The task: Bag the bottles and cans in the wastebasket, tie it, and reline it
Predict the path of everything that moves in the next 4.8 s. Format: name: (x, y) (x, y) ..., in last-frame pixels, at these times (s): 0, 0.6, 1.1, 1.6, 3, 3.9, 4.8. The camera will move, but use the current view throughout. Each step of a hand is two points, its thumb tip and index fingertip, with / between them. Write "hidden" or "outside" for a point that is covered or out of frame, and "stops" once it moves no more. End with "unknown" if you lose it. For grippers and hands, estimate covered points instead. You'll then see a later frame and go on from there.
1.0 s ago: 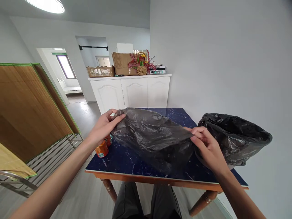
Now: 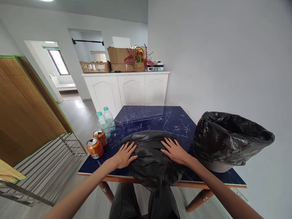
spare black trash bag: (151, 158) (148, 156) (145, 153) (147, 157) (147, 146) (146, 147) (148, 153)
left hand: (136, 157)/(137, 146) (137, 167)/(148, 160) (132, 167)/(139, 154) (149, 143)/(149, 136) (135, 130)/(135, 123) (131, 148)/(133, 140) (106, 172)/(107, 160)
right hand: (162, 151)/(160, 142) (168, 143)/(169, 143) (170, 139)/(169, 139) (169, 141)/(171, 140) (168, 148)/(167, 142) (159, 149)/(156, 141) (126, 162)/(125, 166)

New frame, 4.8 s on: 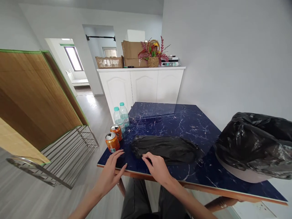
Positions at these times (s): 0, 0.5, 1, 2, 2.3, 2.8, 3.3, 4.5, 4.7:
spare black trash bag: (165, 150) (164, 168) (173, 162) (177, 162) (175, 161) (174, 162) (174, 152) (159, 153) (140, 138)
left hand: (124, 165)/(124, 152) (152, 168)/(152, 167) (165, 146)/(157, 129) (169, 167)/(172, 156) (169, 168)/(172, 157) (165, 176)/(168, 163) (161, 146)/(165, 137) (143, 160)/(148, 149) (137, 153)/(140, 145)
right hand: (144, 157)/(142, 161) (179, 194)/(174, 171) (185, 153)/(184, 158) (186, 159)/(196, 148) (177, 171)/(177, 155) (187, 176)/(178, 169) (175, 154)/(171, 144) (170, 154)/(171, 153) (154, 138)/(158, 138)

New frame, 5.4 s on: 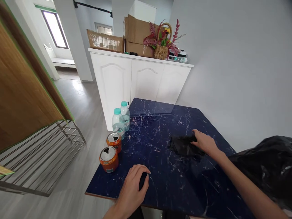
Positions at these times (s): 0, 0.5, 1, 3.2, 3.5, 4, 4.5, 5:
spare black trash bag: (186, 145) (195, 143) (205, 137) (212, 141) stops
mauve plastic wastebasket: (261, 195) (261, 195) hidden (167, 153) (165, 152) stops
translucent black bin liner: (267, 167) (267, 167) (267, 167) (177, 135) (173, 135) stops
clear bottle with teal cap: (125, 116) (125, 116) (125, 116) (125, 116) (125, 116) (123, 115) (161, 74) (220, 121)
left hand: (148, 176)/(152, 176) (200, 159)/(200, 146) (214, 150)/(213, 142) (156, 144)/(156, 135) (140, 119)/(131, 108) (129, 101)/(125, 97) (167, 56)/(153, 45) (263, 112)/(224, 95)
right hand: (189, 142)/(189, 134) (206, 171)/(201, 159) (216, 172)/(209, 161) (224, 127)/(205, 115) (222, 150)/(206, 140) (210, 167)/(204, 163) stops

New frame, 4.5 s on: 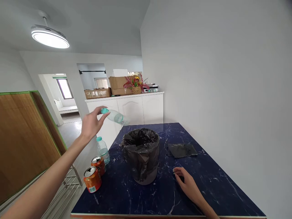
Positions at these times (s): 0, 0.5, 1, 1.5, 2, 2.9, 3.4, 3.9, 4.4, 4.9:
clear bottle with teal cap: (115, 117) (134, 135) (135, 141) (131, 147) hidden hidden hidden hidden hidden hidden
clear bottle with teal cap: (103, 151) (103, 151) (103, 151) (103, 151) (103, 153) (132, 134) (143, 143) hidden hidden hidden
orange soda can: (99, 165) (99, 165) (99, 165) (99, 165) (99, 165) (99, 165) (99, 165) (99, 165) (102, 167) (133, 134)
left hand: (109, 113)/(106, 108) (132, 130)/(132, 124) (137, 144)/(137, 139) (130, 133)/(131, 134) (104, 141)/(103, 137) (124, 128)/(123, 122) (145, 147)/(146, 142) (115, 137)/(116, 134) (106, 165)/(104, 155) (133, 135)/(127, 122)

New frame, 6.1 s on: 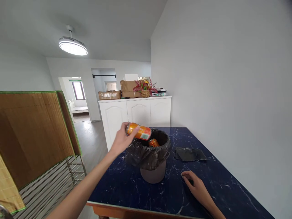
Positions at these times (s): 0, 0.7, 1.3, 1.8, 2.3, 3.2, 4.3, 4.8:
translucent black bin liner: (149, 150) (151, 151) (153, 154) (148, 141) (148, 134) (155, 125) (135, 95) (74, 168)
orange soda can: (139, 131) (155, 144) (155, 144) (155, 144) hidden hidden hidden hidden
left hand: (138, 127)/(132, 125) (140, 138)/(139, 135) (136, 149)/(137, 159) (129, 132)/(128, 132) (129, 115)/(124, 117) (137, 103)/(134, 103) (87, 60)/(78, 63) (60, 107)/(57, 107)
right hand: (183, 176)/(181, 176) (179, 161)/(174, 158) (174, 136)/(177, 132) (172, 123)/(174, 117) (173, 114)/(177, 108) (174, 108)/(179, 107) (183, 63)/(193, 57) (159, 94)/(166, 85)

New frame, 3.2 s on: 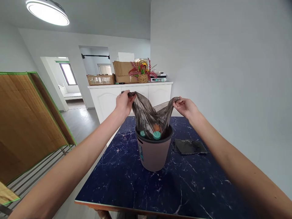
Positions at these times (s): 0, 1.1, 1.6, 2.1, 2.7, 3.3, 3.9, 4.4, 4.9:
translucent black bin liner: (153, 120) (119, 75) outside (83, 200) (104, 199) outside (122, 209) (126, 205) (127, 204)
left hand: (130, 91)/(126, 91) outside outside (29, 145)/(24, 142) (41, 158)/(51, 153) (67, 162)/(65, 170) (107, 172)/(113, 178) (117, 179)/(120, 176) (119, 178)/(122, 175)
right hand: (177, 98)/(183, 97) (207, 20)/(229, 5) (166, 74)/(182, 55) (156, 146)/(163, 131) (170, 159)/(166, 158) (162, 157)/(165, 174) (129, 186)/(129, 187) (129, 191)/(132, 190) (130, 188)/(131, 187)

